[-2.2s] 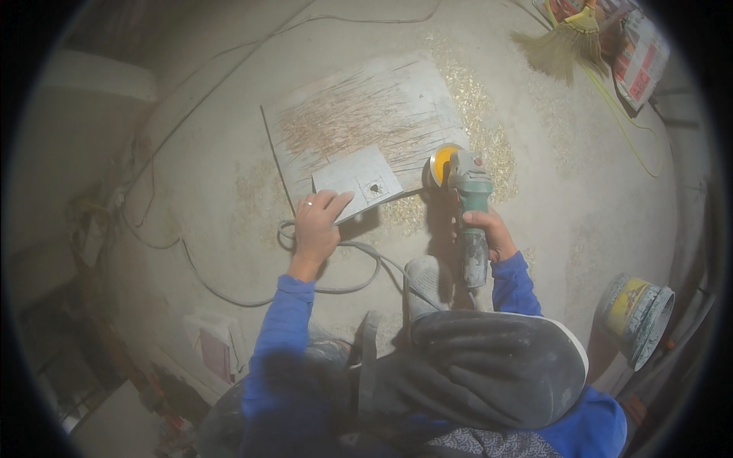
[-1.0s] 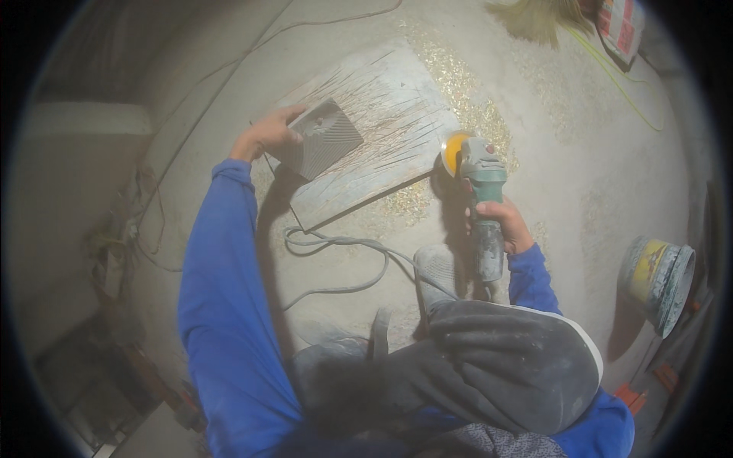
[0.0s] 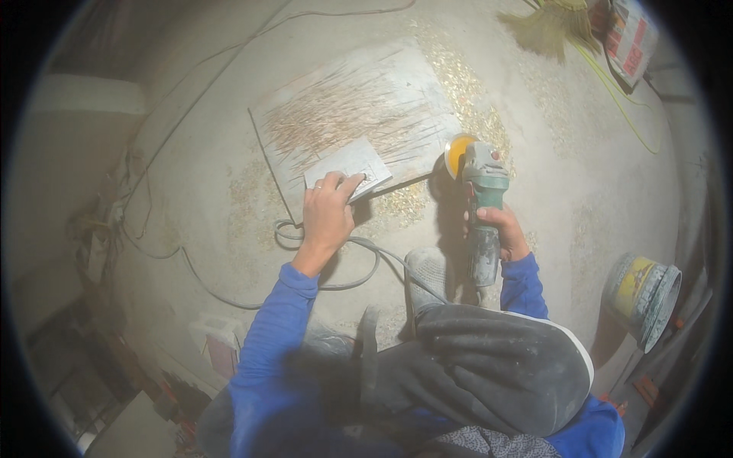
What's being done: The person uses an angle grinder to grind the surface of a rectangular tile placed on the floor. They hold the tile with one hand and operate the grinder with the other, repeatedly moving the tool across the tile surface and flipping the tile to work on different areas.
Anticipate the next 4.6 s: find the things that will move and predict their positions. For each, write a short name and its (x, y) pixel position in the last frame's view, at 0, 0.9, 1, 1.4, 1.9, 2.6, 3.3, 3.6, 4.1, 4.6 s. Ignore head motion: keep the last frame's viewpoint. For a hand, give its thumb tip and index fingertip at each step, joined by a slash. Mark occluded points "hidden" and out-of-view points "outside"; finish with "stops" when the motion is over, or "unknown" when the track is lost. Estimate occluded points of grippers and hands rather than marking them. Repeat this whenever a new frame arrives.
small grey rectangular tile with a hole: (348, 173) (350, 167) (341, 164) (326, 141) (338, 141) (349, 168) (341, 158) (350, 173) (358, 168) (357, 166)
green angle grinder with yellow disc: (488, 197) (489, 196) (488, 194) (487, 196) (482, 195) (487, 197) (487, 197) (481, 195) (435, 166) (413, 153)
left hand: (346, 207)/(360, 178) (339, 197)/(356, 165) (327, 182)/(344, 150) (313, 143)/(320, 118) (323, 140)/(327, 115) (342, 191)/(347, 164) (328, 159)/(327, 147) (336, 154)/(337, 145) (339, 161)/(322, 130) (351, 191)/(318, 154)
right hand: (481, 212)/(471, 191) (481, 211)/(469, 189) (480, 211)/(469, 189) (478, 213)/(467, 190) (476, 213)/(463, 193) (479, 214)/(467, 190) (479, 214)/(466, 194) (476, 214)/(463, 193) (434, 191)/(426, 173) (411, 179)/(404, 159)

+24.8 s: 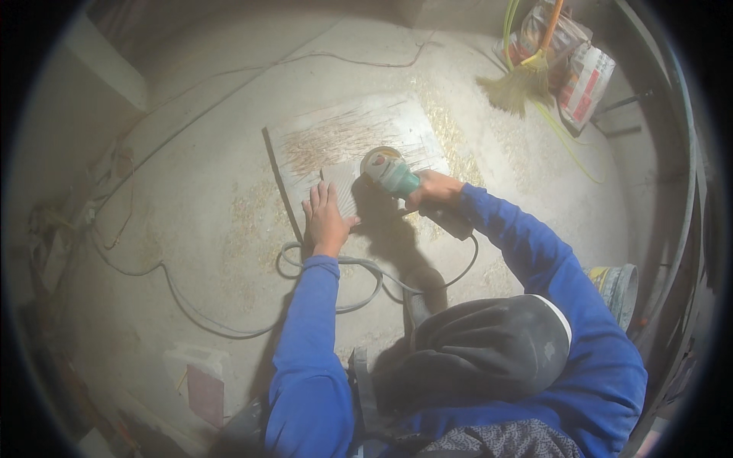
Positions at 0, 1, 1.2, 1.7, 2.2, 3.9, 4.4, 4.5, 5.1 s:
green angle grinder with yellow disc: (408, 184) (411, 181) (408, 182) (409, 182) (411, 183) (409, 196) (419, 212) (433, 219) (464, 222)
left hand: (355, 220)/(330, 183) (355, 220)/(330, 184) (355, 220)/(330, 184) (355, 220)/(330, 184) (355, 220)/(330, 183) (354, 219)/(326, 182) (355, 220)/(324, 180) (352, 221)/(320, 176) (335, 220)/(310, 169)
right hand: (409, 205)/(405, 197) (412, 201)/(408, 194) (410, 203)/(407, 195) (410, 202)/(407, 197) (412, 202)/(409, 196) (407, 209)/(398, 210) (419, 232)/(407, 224) (431, 237)/(418, 225) (461, 236)/(446, 222)

